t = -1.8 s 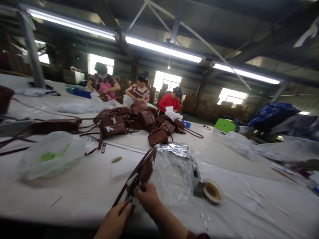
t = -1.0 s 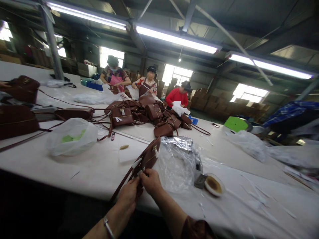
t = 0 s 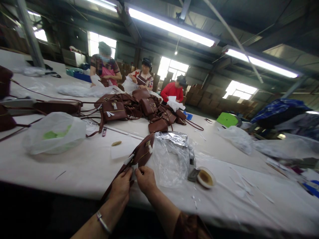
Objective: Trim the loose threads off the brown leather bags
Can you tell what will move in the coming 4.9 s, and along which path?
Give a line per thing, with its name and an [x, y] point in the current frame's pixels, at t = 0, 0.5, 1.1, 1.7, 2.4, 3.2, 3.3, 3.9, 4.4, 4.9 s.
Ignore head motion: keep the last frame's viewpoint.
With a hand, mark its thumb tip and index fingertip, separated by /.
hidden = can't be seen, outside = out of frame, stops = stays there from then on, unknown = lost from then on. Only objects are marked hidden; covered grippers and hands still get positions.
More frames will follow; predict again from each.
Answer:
brown leather bag: [140, 157] [140, 156] [140, 155] [136, 167] [133, 167] [132, 168] [132, 168] [131, 168] stops
left hand: [134, 168]/[133, 168] [133, 170]/[133, 171] [132, 168]/[131, 168] [123, 186]/[124, 184] [120, 183]/[121, 181] [122, 184]/[123, 185] [122, 183]/[123, 184] [121, 184]/[121, 186] [122, 185]/[122, 187] [118, 185]/[121, 185]
right hand: [137, 170]/[135, 174] [135, 169]/[133, 176] [141, 175]/[137, 174] [130, 188]/[127, 189] [125, 181]/[124, 185] [126, 183]/[124, 186] [126, 183]/[124, 187] [128, 188]/[122, 183] [126, 187]/[124, 188] [125, 182]/[123, 185]

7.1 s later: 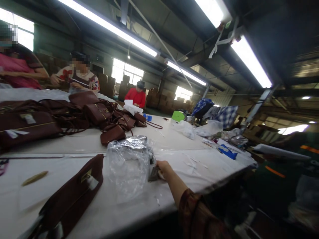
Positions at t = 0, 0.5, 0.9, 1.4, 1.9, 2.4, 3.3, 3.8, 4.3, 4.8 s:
brown leather bag: hidden hidden hidden [56, 215] [53, 220] [52, 217] [55, 216] [55, 224] [62, 211] [56, 213]
right hand: [157, 157]/[157, 160] [156, 172]/[156, 176] [153, 182]/[155, 188] outside outside outside outside outside outside outside

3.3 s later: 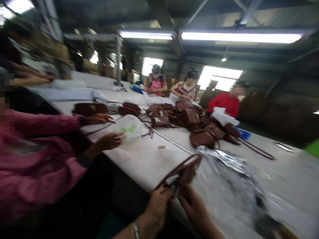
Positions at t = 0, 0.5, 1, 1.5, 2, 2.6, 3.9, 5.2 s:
right hand: [178, 195]/[176, 186] [179, 208]/[175, 201] [185, 202]/[183, 205] [179, 188]/[178, 192] [179, 187]/[178, 190] [176, 186]/[176, 185] [174, 190]/[176, 195] [177, 190]/[177, 195]

